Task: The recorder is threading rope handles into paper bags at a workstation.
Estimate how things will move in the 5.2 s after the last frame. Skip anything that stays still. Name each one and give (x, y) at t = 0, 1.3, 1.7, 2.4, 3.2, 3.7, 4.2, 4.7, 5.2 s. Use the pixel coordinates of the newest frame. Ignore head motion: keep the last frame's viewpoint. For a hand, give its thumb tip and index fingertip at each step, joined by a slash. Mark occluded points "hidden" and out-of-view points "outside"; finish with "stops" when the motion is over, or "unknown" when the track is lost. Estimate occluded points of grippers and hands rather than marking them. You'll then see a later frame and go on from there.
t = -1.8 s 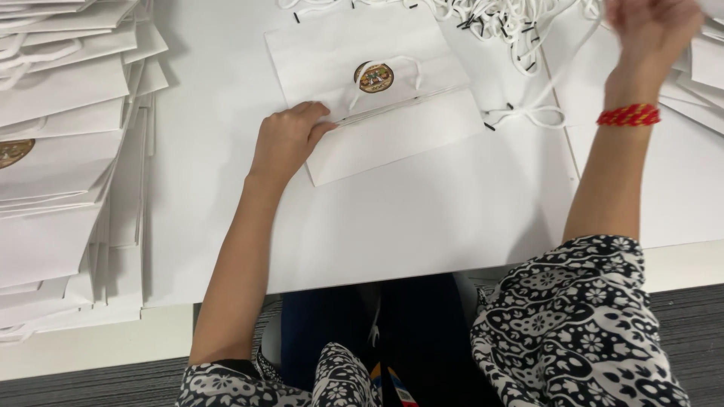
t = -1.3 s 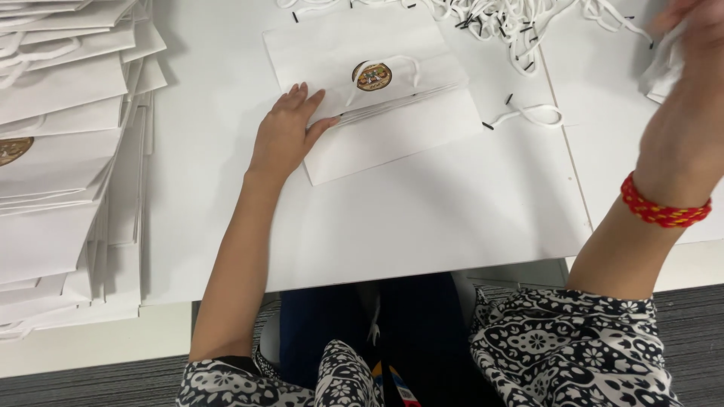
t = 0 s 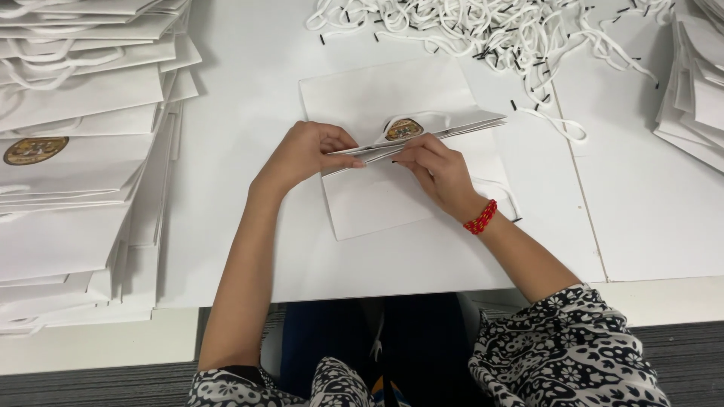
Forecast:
white paper bag with round logo: (402, 145) (414, 148) (413, 149) (416, 151) (417, 153) (418, 152) (418, 153) (417, 153) (416, 148)
white rope handle with black tips: (484, 183) (472, 197) (469, 193) (472, 197) (475, 197) (478, 198) stops
left hand: (359, 167)/(355, 153) (345, 154)/(382, 153) (348, 153)/(383, 154) (351, 158)/(388, 155) (370, 166)/(386, 168) (400, 174)/(390, 172) (388, 166)/(389, 169) (380, 166)/(385, 166) (376, 169)/(385, 167)
right hand: (404, 163)/(397, 156) (398, 159)/(396, 162) (391, 163)/(394, 164) (387, 173)/(402, 172) (395, 171)/(396, 160) (395, 174)/(409, 173) (394, 175)/(406, 167) (396, 175)/(403, 170) (405, 176)/(400, 169)

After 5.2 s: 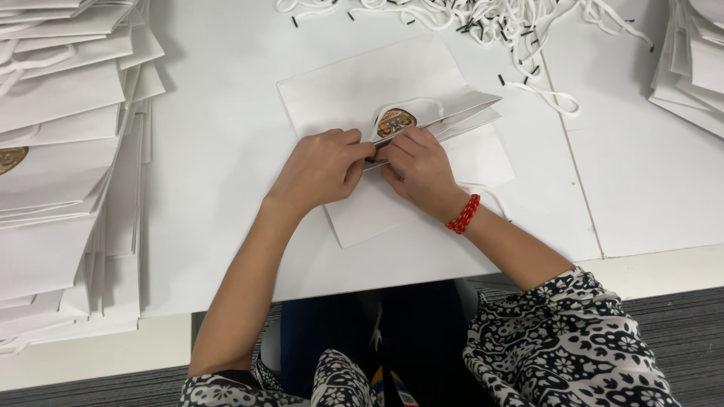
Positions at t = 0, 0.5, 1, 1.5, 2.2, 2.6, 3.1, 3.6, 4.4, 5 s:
white paper bag with round logo: (395, 138) (393, 136) (392, 134) (392, 132) (389, 124) (389, 124) (389, 124) (389, 124) (384, 124) (381, 128)
white rope handle with black tips: (462, 184) (396, 170) (406, 146) (436, 185) (471, 199) (442, 182) (432, 168) (418, 139) (431, 128) (418, 167)
left hand: (356, 162)/(364, 160) (363, 156)/(359, 156) (362, 155)/(371, 149) (374, 172)/(376, 149) (431, 223)/(418, 195) (463, 349)/(503, 373) (413, 286)/(429, 309) (465, 329)/(485, 383) (409, 144)/(387, 105) (409, 128)/(398, 115)
right hand: (386, 167)/(380, 160) (385, 161)/(388, 158) (410, 151)/(408, 148) (480, 197)/(476, 189) (515, 211)/(510, 198) (476, 262)/(469, 248) (469, 196)/(465, 191) (458, 140)/(455, 136) (465, 115)/(462, 107) (440, 137)/(435, 133)

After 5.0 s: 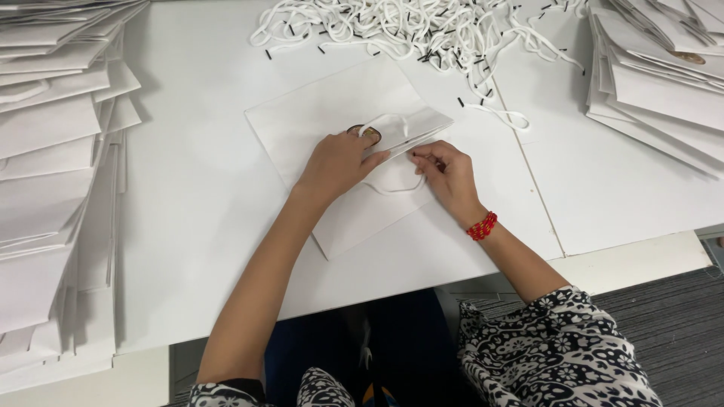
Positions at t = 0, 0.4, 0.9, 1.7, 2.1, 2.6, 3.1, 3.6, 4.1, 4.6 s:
white paper bag with round logo: (360, 155) (360, 160) (361, 159) (357, 171) stops
white rope handle with black tips: (398, 190) (383, 177) (387, 176) (378, 185) stops
left hand: (386, 154)/(374, 142) (367, 136)/(358, 156) (369, 141)/(359, 156) (364, 147)/(358, 157) (363, 148)/(359, 160) stops
right hand: (414, 161)/(410, 157) (407, 148)/(411, 145) (411, 142)/(415, 139) (400, 151)/(410, 148) (399, 152)/(398, 137) (407, 154)/(389, 145) (413, 161)/(385, 149) (405, 157)/(398, 153) (402, 168)/(405, 164) (407, 156)/(404, 151)

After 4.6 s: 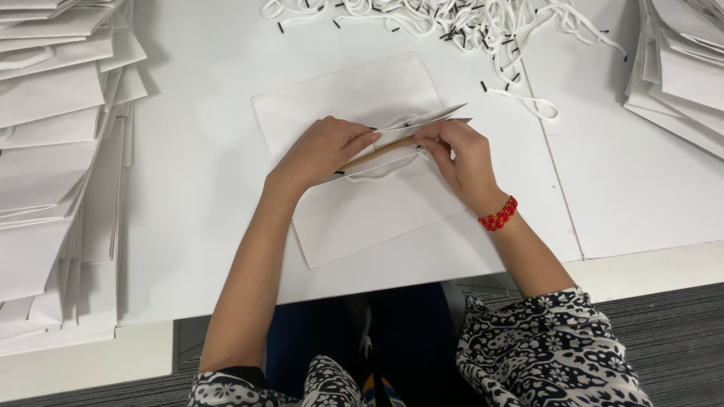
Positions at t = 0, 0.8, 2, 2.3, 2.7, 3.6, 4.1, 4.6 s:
white rope handle with black tips: (387, 172) (387, 173) (389, 244) (384, 267) (378, 184) (390, 227) (380, 279) (386, 241)
left hand: (376, 134)/(372, 147) (376, 133)/(372, 145) (372, 130)/(368, 140) (376, 143)/(370, 146) (349, 155)/(374, 128) (348, 154)/(376, 126) (343, 152)/(374, 126) (347, 144)/(371, 119)
right hand: (422, 141)/(419, 136) (435, 130)/(437, 128) (380, 256)/(387, 246) (378, 288)/(375, 270) (401, 167)/(393, 151) (388, 243)/(383, 192) (369, 314)/(355, 287) (364, 288)/(370, 238)

